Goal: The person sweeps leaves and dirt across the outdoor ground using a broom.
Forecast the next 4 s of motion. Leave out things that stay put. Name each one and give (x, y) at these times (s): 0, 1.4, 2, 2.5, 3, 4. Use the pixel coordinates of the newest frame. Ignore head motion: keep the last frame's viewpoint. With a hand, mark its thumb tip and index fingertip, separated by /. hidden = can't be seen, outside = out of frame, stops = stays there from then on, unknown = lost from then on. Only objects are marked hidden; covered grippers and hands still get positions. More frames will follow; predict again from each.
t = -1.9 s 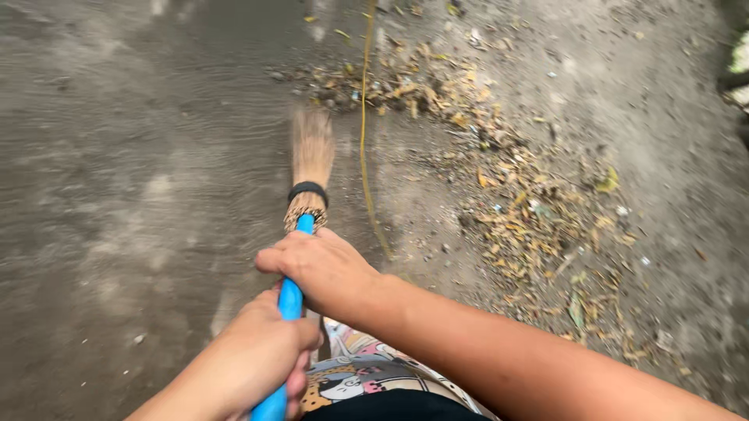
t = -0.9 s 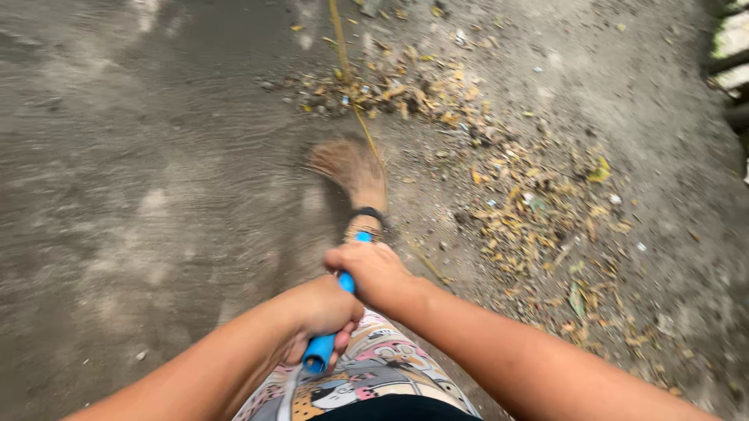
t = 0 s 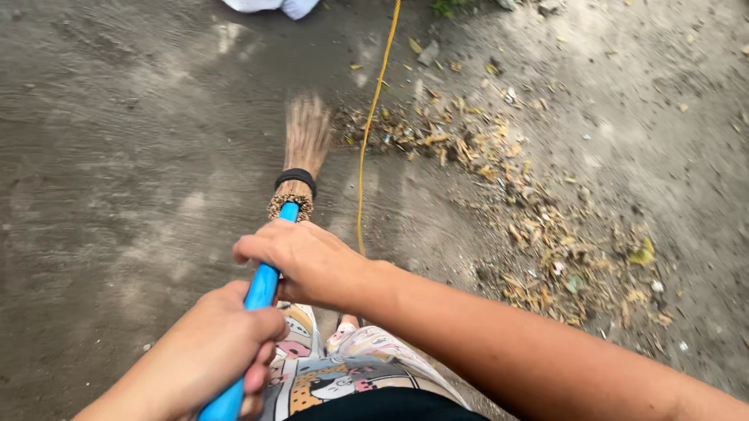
stick broom with blue handle: (290, 208) (212, 65) (312, 71) (290, 25) outside outside
left hand: (280, 328)/(280, 320) (198, 149)/(199, 148) (210, 123)/(213, 125) (294, 77)/(285, 74) (205, 40)/(213, 38) (321, 41)/(320, 39)
right hand: (269, 284)/(248, 256) (189, 130)/(174, 117) (249, 132)/(252, 108) (266, 68)/(260, 56) (240, 24)/outside outside/(276, 4)

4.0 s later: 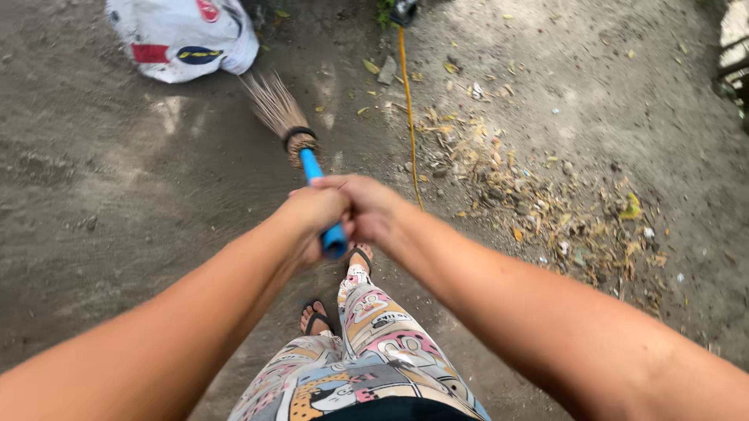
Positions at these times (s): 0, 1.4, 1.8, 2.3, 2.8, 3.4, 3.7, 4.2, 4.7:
stick broom with blue handle: (305, 152) outside outside outside (706, 406) outside (735, 346) outside outside
left hand: (346, 203)/(348, 206) outside outside outside (668, 397)/(646, 373) (685, 364)/(678, 354) (687, 334)/(679, 322) (720, 334)/(698, 310) outside
right hand: (312, 179)/(296, 192) outside outside outside outside outside outside outside outside

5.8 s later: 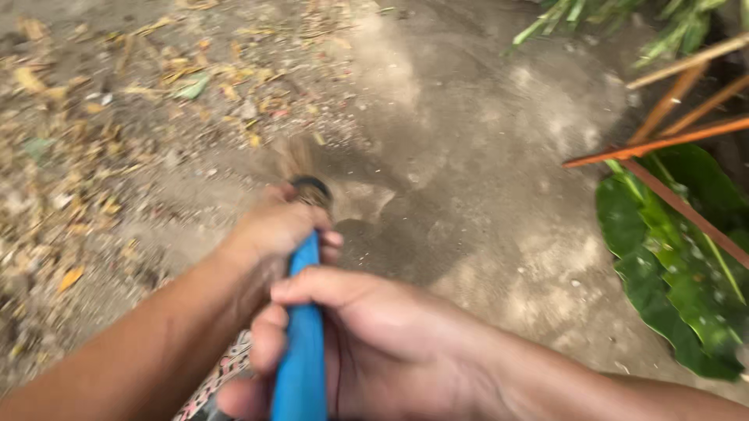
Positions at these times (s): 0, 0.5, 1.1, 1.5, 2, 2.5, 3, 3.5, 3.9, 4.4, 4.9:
stick broom with blue handle: (307, 228) (223, 95) (351, 46) outside outside outside outside outside outside outside outside
left hand: (319, 224)/(302, 197) (254, 128)/(243, 112) (333, 53)/(322, 44) (292, 22)/(268, 17) outside outside outside outside outside outside outside
right hand: (285, 290)/(276, 327) (218, 114)/(243, 118) outside outside/(333, 0) outside outside outside outside outside outside outside

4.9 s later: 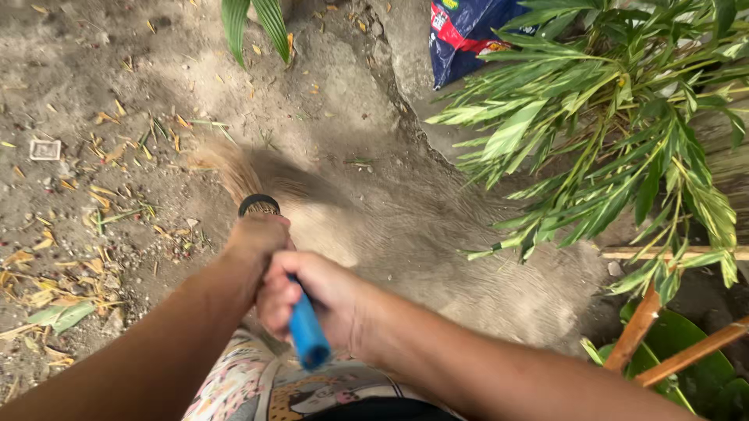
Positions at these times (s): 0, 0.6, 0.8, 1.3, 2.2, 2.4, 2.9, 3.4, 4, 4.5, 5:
stick broom with blue handle: (266, 225) (357, 209) (275, 161) (357, 112) (400, 29) (403, 31) outside (314, 5) outside outside outside
left hand: (281, 235)/(286, 225) (364, 198)/(359, 205) (305, 170)/(305, 172) (392, 152)/(394, 138) (413, 60)/(416, 63) (406, 42)/(407, 44) outside (318, 5)/(320, 10) outside outside outside
right hand: (266, 275)/(290, 279) (319, 208)/(317, 217) (261, 178)/(276, 183) (335, 109)/(331, 118) (390, 23)/(398, 24) (387, 11)/(388, 7) outside (302, 21)/(307, 22) outside outside outside

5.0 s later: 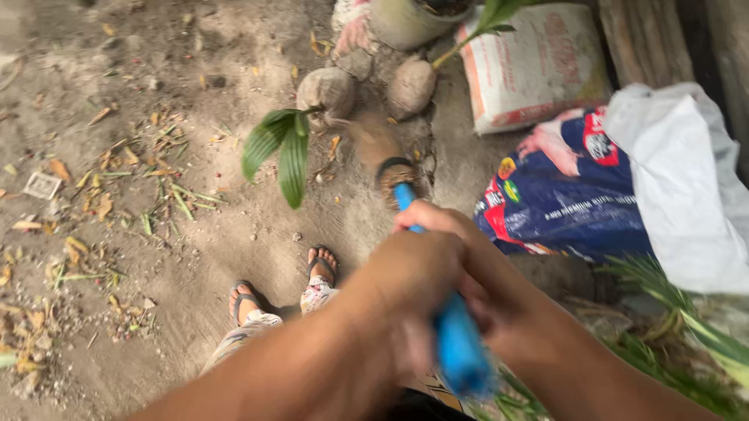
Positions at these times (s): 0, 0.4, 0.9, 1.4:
stick broom with blue handle: (404, 192) (360, 165) (402, 191) (373, 198)
left hand: (455, 250)/(463, 267) (416, 208)/(408, 217) (417, 229)/(410, 238) (439, 272)/(444, 284)
right hand: (413, 210)/(419, 227) (360, 182)/(369, 191) (382, 204)/(392, 229) (389, 232)/(376, 237)

